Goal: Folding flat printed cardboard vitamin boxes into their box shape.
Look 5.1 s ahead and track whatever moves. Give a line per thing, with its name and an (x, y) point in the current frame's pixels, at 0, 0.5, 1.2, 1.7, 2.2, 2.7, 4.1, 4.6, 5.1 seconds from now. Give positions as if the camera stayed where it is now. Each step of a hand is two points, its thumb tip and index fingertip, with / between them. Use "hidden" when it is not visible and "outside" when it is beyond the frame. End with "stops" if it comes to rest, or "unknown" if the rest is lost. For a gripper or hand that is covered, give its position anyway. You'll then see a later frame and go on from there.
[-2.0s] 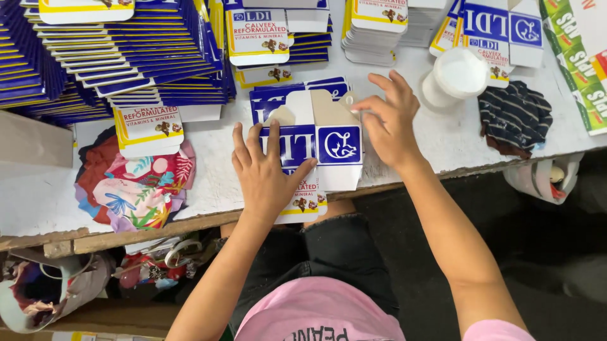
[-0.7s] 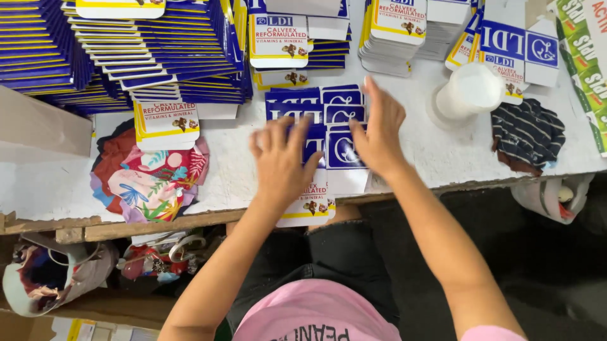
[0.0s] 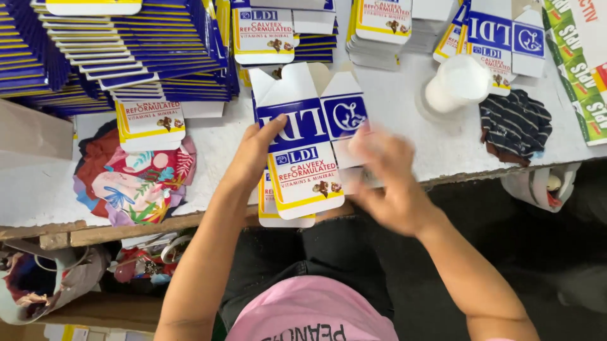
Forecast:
blue, white and yellow LDI vitamin box: (308, 140) (316, 167) (316, 155) (313, 157) (323, 167) (311, 166) (268, 202) hidden hidden
blue, white and yellow LDI vitamin box: (395, 13) (395, 13) (395, 13) (395, 13) (395, 13) (395, 13) (316, 148) (307, 163) (315, 149)
left hand: (278, 116)/(296, 128) (280, 131)/(287, 115) (319, 163)/(284, 126) (318, 161)/(281, 127) (301, 135)/(293, 132) (311, 157)/(319, 129) (282, 135)/(293, 135) (280, 126)/(293, 130) (321, 161)/(282, 116)
right hand: (355, 179)/(356, 137) (347, 139)/(351, 100) (365, 129)/(361, 105) (309, 140)/(295, 118) (377, 124)/(400, 87) (342, 121)/(364, 79) (368, 134)/(392, 70) (357, 133)/(350, 119) (407, 104)/(439, 65)

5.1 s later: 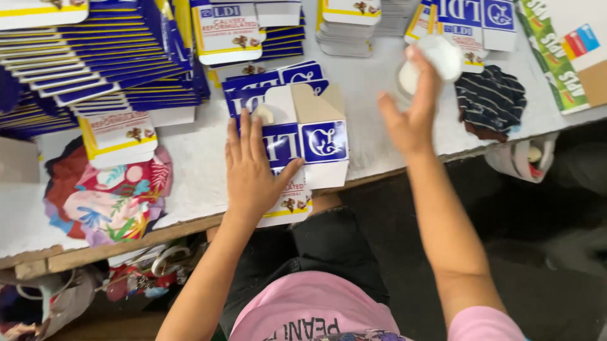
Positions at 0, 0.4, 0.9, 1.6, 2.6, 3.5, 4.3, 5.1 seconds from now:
blue, white and yellow LDI vitamin box: (292, 152) (292, 153) (292, 152) (285, 156) (288, 161) (289, 164) (257, 200) hidden
blue, white and yellow LDI vitamin box: (355, 8) (355, 8) (355, 8) (355, 8) (355, 8) outside (300, 156) (293, 151)
left hand: (301, 163)/(255, 121) (300, 163)/(254, 122) (300, 162)/(252, 124) (300, 164)/(253, 130) (292, 151)/(287, 120) (296, 142)/(295, 115) (261, 121)/(277, 122) (295, 156)/(256, 124)
right hand: (382, 97)/(410, 54) (414, 86)/(432, 64) (407, 92)/(409, 76) (290, 134)/(266, 119) (323, 111)/(336, 62) outside (334, 126)/(324, 97) (358, 110)/(339, 99)

